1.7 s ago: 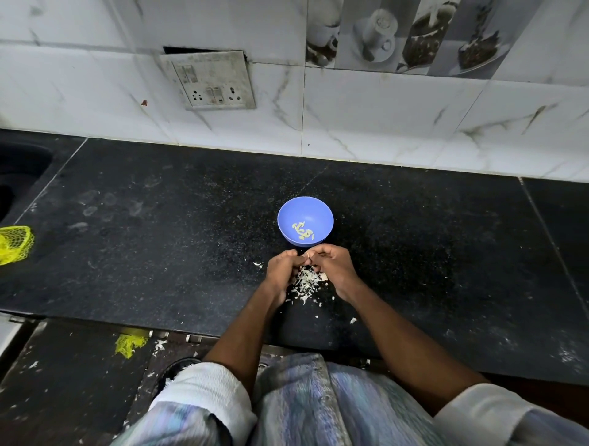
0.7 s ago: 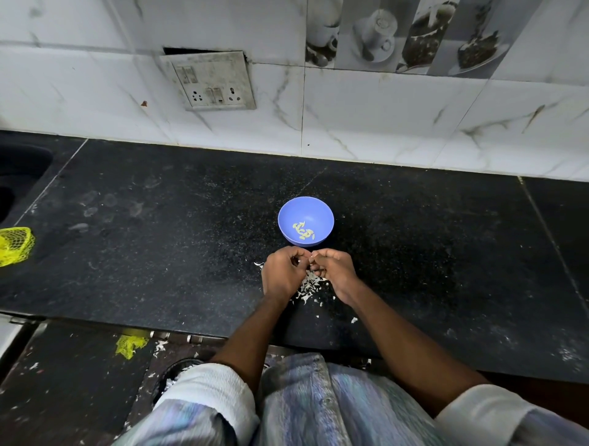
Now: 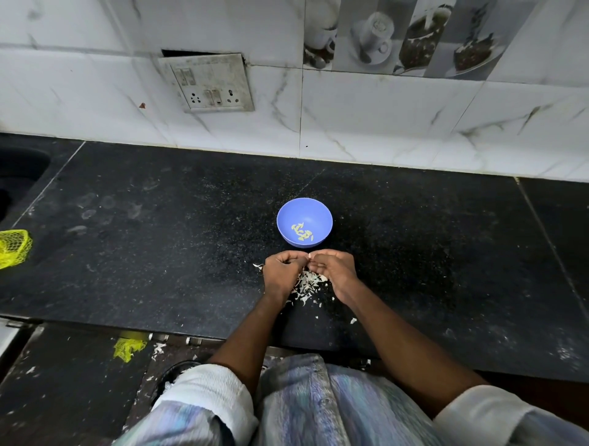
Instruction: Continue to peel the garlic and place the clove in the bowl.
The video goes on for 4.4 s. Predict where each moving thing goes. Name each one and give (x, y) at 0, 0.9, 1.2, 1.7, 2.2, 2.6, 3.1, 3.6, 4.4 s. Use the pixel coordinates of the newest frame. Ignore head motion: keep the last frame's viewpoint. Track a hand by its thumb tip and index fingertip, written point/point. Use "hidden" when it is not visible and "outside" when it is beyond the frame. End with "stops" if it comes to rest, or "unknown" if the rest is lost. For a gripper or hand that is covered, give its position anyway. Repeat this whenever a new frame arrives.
small garlic clove: (308, 257) (307, 262) (306, 264) (312, 263) (313, 262) (302, 259) (307, 260) (310, 234) hidden
left hand: (305, 260)/(307, 259) (304, 269)/(305, 260) (300, 270)/(302, 262) (295, 269)/(304, 263) (309, 264)/(312, 265) (298, 261)/(295, 269) (299, 263)/(301, 270) (291, 256)/(303, 255) (249, 274)/(249, 262)
right hand: (312, 261)/(310, 259) (312, 267)/(310, 265) (314, 269)/(311, 268) (317, 267)/(313, 267) (317, 257)/(313, 269) (316, 265)/(317, 259) (311, 263)/(308, 265) (314, 234)/(313, 236) (276, 274)/(268, 261)

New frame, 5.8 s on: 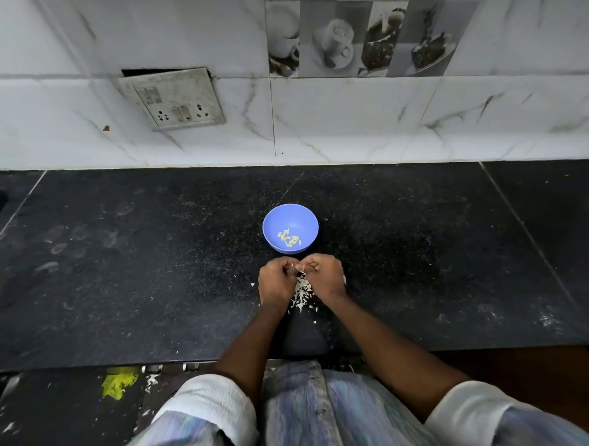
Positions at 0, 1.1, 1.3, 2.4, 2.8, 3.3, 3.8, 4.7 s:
right hand: (299, 270)/(300, 270) (306, 265)/(304, 265) (305, 266)/(303, 266) (309, 258)/(306, 260) (309, 268)/(302, 266) stops

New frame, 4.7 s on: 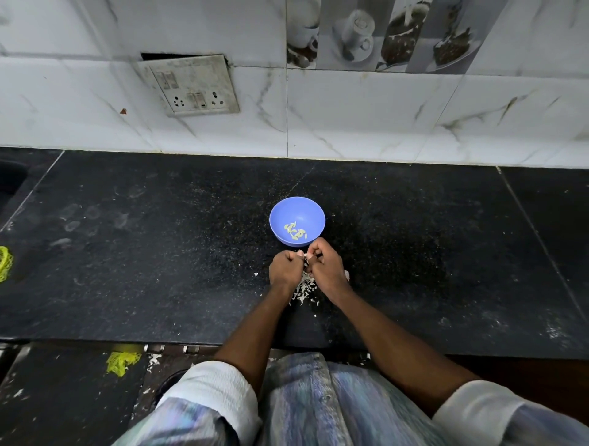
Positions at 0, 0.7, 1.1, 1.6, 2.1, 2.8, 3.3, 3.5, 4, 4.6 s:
left hand: (299, 253)/(301, 265) (298, 263)/(296, 260) (298, 264)/(301, 271) (298, 254)/(297, 271) (296, 253)/(302, 269) (302, 259)/(304, 268) (295, 264)/(301, 264) (295, 266)/(301, 267) (301, 268)/(311, 269) (299, 262)/(301, 258)

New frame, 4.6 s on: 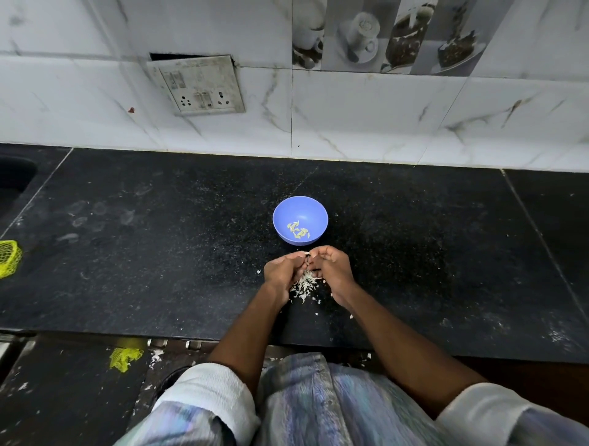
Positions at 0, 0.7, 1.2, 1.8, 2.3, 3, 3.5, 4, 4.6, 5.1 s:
thin garlic clove: (307, 254) (307, 253) (306, 255) (308, 255) (307, 256) (306, 255) (303, 256) (303, 259) (305, 231) (305, 229)
right hand: (314, 259)/(310, 258) (312, 258)/(307, 260) (313, 263)/(310, 262) (317, 260)/(314, 263) (315, 261)/(313, 261) (313, 256)/(312, 263) (303, 267)/(309, 257) (307, 260)/(309, 266) (305, 233)/(308, 233) (311, 232)/(307, 227)

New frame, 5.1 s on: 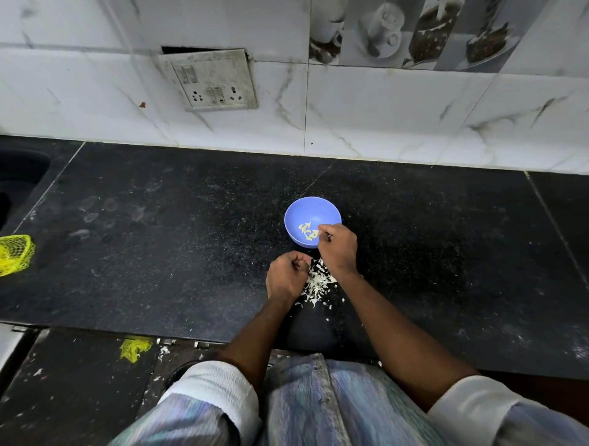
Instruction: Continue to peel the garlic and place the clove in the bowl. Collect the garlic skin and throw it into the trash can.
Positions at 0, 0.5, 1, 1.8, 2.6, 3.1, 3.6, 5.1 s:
pile of white garlic skins: (318, 282) (318, 282) (313, 281) (315, 295) (321, 302) (317, 311) (304, 316) (298, 294)
left hand: (301, 266)/(309, 264) (292, 266)/(288, 256) (300, 272)/(299, 256) (308, 264)/(305, 251) (300, 289)/(295, 275) (291, 310)/(278, 294) (285, 331)/(277, 315) (283, 278)/(288, 259)
right hand: (324, 236)/(320, 230) (345, 258)/(349, 247) (327, 272)/(330, 255) (321, 265)/(324, 250) (340, 289)/(334, 271) (309, 282)/(299, 268) (294, 315)/(292, 302) (292, 285)/(294, 279)

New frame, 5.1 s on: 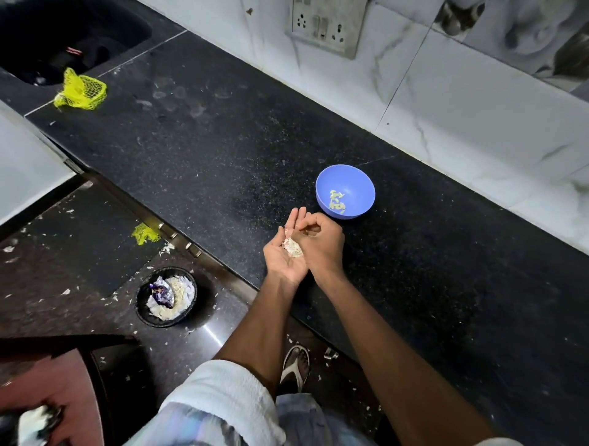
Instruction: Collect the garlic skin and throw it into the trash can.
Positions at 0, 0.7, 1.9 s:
pile of white garlic skins: (294, 247) (277, 259) (263, 272)
left hand: (288, 227)/(303, 212) (270, 246)/(284, 230) (257, 258)/(269, 241)
right hand: (293, 235)/(297, 230) (324, 247)/(328, 230) (302, 277)/(296, 253)

